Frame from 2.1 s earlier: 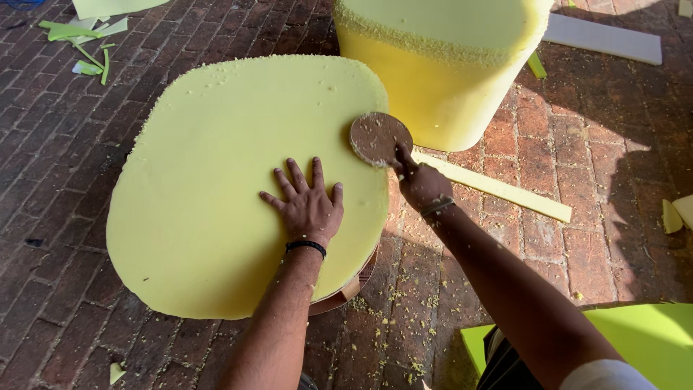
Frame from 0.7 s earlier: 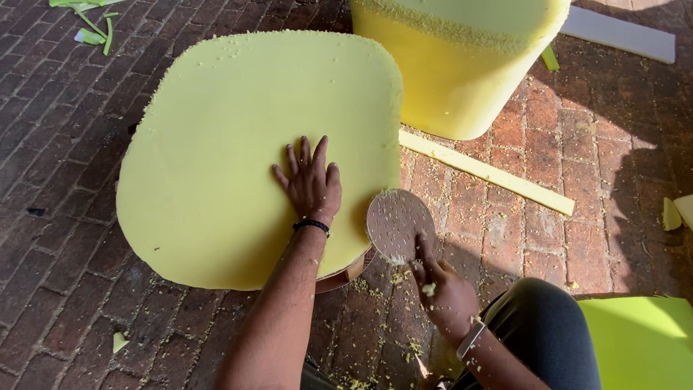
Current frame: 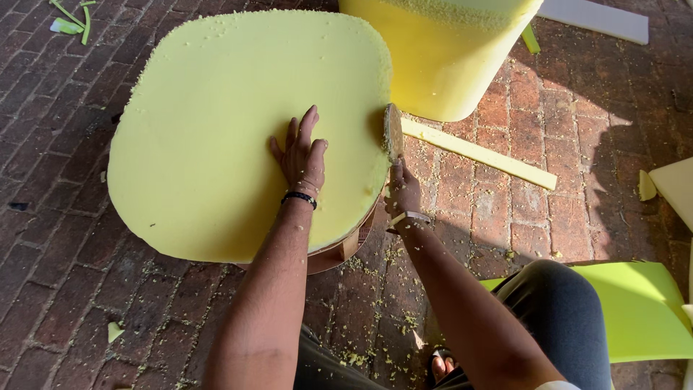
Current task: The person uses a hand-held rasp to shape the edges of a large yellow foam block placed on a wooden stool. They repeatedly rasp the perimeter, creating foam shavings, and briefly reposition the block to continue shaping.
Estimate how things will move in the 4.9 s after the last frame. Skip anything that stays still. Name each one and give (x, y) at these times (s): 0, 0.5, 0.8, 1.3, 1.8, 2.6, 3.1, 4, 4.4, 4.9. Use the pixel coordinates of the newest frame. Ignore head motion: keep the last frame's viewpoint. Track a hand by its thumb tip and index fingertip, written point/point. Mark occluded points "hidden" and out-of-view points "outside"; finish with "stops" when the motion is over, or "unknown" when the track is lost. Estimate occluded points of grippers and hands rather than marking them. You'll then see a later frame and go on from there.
round wooden paddle rasp: (393, 134) (387, 95) (391, 180) (388, 124) (379, 140) (393, 186) (392, 183) (396, 150) (379, 128) (378, 126)
yellow foam block with wooden frame: (251, 139) (244, 133) (247, 134) (273, 134) (267, 167) (229, 174) (225, 169) (213, 171) (213, 169) (217, 174)
left hand: (323, 143)/(310, 108) (324, 140)/(312, 102) (327, 142)/(315, 103) (252, 134)/(218, 110) (168, 205)/(113, 209) (315, 196)/(273, 162) (315, 191)/(272, 157) (313, 188)/(270, 156) (305, 185)/(271, 155) (305, 188)/(271, 158)
right hand: (396, 169)/(395, 168) (397, 122)/(384, 138) (396, 210)/(387, 207) (376, 182)/(380, 166) (382, 181)/(373, 189) (402, 220)/(410, 191) (397, 207)/(401, 177) (396, 199)/(408, 173) (384, 169)/(392, 142) (385, 159)/(388, 145)

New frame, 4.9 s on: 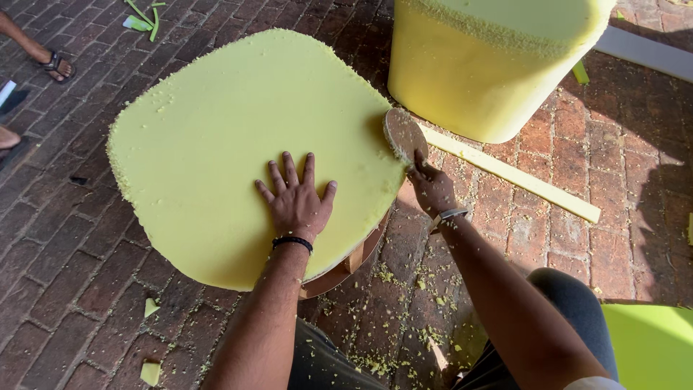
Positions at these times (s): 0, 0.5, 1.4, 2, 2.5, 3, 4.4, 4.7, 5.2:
round wooden paddle rasp: (406, 139) (410, 150) (406, 107) (411, 180) (418, 161) (400, 220) (456, 105) (439, 174) (451, 141)
yellow foam block with wooden frame: (257, 159) (257, 155) (267, 150) (263, 153) (264, 157) (253, 159) (303, 104) stops
left hand: (331, 183)/(305, 152) (332, 181)/(307, 149) (340, 178)/(316, 146) (337, 179)/(312, 147) (338, 180)/(312, 149) (339, 206)/(315, 160) (391, 148)/(377, 110) unknown
right hand: (408, 170)/(413, 158) (407, 184)/(402, 188) (415, 130)/(416, 130) (411, 220)/(418, 198) (414, 190)/(409, 191) (391, 257)/(411, 234) (452, 140)/(446, 137) (428, 206)/(449, 185) (441, 172)/(430, 167)

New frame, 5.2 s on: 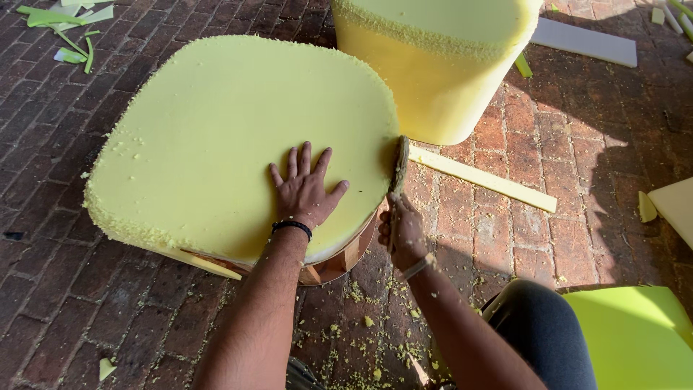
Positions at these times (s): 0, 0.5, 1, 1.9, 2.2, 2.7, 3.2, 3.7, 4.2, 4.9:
round wooden paddle rasp: (400, 169) (402, 128) (404, 126) (393, 164) (402, 133) (405, 141) (405, 117) (402, 167) (407, 179) (392, 122)
yellow foam block with wooden frame: (244, 152) (242, 151) (242, 150) (242, 154) (241, 153) (243, 158) (245, 157) (244, 157) (250, 155) (244, 166)
left hand: (344, 185)/(325, 147) (344, 184)/(325, 147) (345, 183)/(327, 146) (345, 184)/(327, 148) (346, 185)/(327, 147) (346, 185)/(328, 148) (348, 188)/(331, 151) (350, 188)/(332, 151) (350, 188)/(332, 151) (346, 199)/(326, 162)
right hand: (396, 201)/(385, 197) (406, 157)/(401, 158) (406, 156)/(410, 153) (400, 205)/(405, 178) (402, 172)/(403, 168) (401, 174)/(394, 186) (405, 149)/(411, 136) (402, 200)/(410, 188) (407, 208)/(417, 191) (400, 155)/(401, 143)

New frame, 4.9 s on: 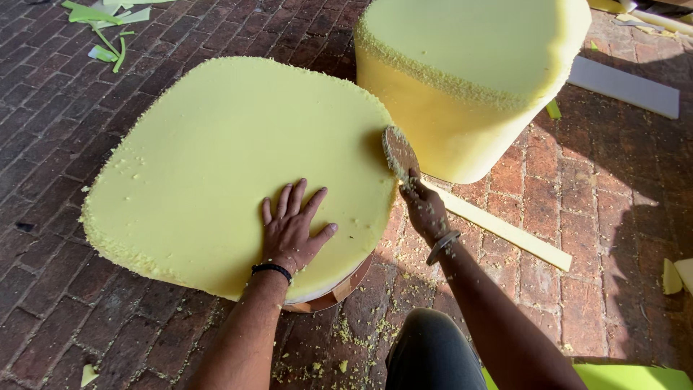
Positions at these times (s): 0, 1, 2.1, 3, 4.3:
round wooden paddle rasp: (401, 155) (349, 157) (369, 225) (362, 149) (361, 225)
yellow foam block with wooden frame: (243, 180) (241, 155) (199, 193) stops
left hand: (337, 228)/(324, 187) (207, 153)/(170, 125) (283, 218)/(257, 177) (285, 215)/(258, 175) (287, 212)/(260, 172)
right hand: (403, 190)/(407, 176) (334, 210)/(346, 194) (363, 258)/(381, 244) (367, 179)/(370, 179) (357, 251)/(370, 237)

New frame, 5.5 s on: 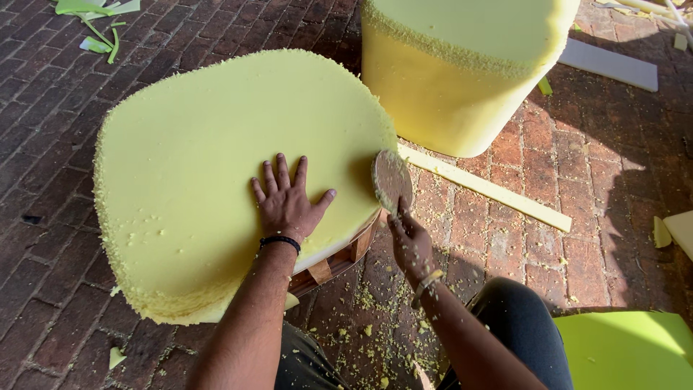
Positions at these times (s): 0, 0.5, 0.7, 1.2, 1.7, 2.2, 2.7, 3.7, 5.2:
round wooden paddle rasp: (392, 184) (399, 172) (388, 106) (403, 188) (392, 128) (376, 217) (355, 250) (355, 217) (370, 206)
yellow foam block with wooden frame: (240, 180) (239, 177) (243, 175) (242, 173) (240, 178) (238, 177) (232, 192) (245, 171) (245, 167)
left hand: (332, 193)/(301, 157) (333, 190)/(302, 152) (332, 188)/(302, 151) (329, 190)/(300, 152) (331, 190)/(301, 155) (321, 186)/(300, 156) (311, 207)/(296, 168) (280, 198)/(266, 162) (270, 198)/(266, 166)
right hand: (393, 216)/(402, 198) (399, 207)/(394, 206) (398, 131)/(394, 132) (409, 225)/(407, 219) (395, 155)/(397, 151) (377, 260)/(388, 239) (354, 308)/(370, 270) (366, 259)/(378, 230) (349, 236)/(374, 220)

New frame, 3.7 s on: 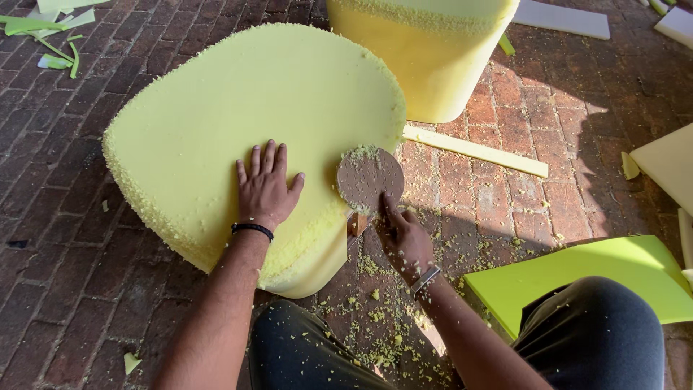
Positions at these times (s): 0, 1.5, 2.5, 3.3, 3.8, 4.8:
round wooden paddle rasp: (370, 182) (385, 168) (440, 113) (436, 104) (371, 228) (410, 121)
left hand: (298, 175)/(278, 143) (288, 177)/(278, 148) (294, 171)/(284, 141) (294, 170)/(285, 140) (289, 168)/(279, 140) (279, 172)/(273, 148)
right hand: (388, 220)/(395, 190) (371, 198)/(390, 180) (422, 148)/(432, 143) (423, 139)/(436, 127) (368, 272)/(384, 242) (406, 159)/(419, 135)

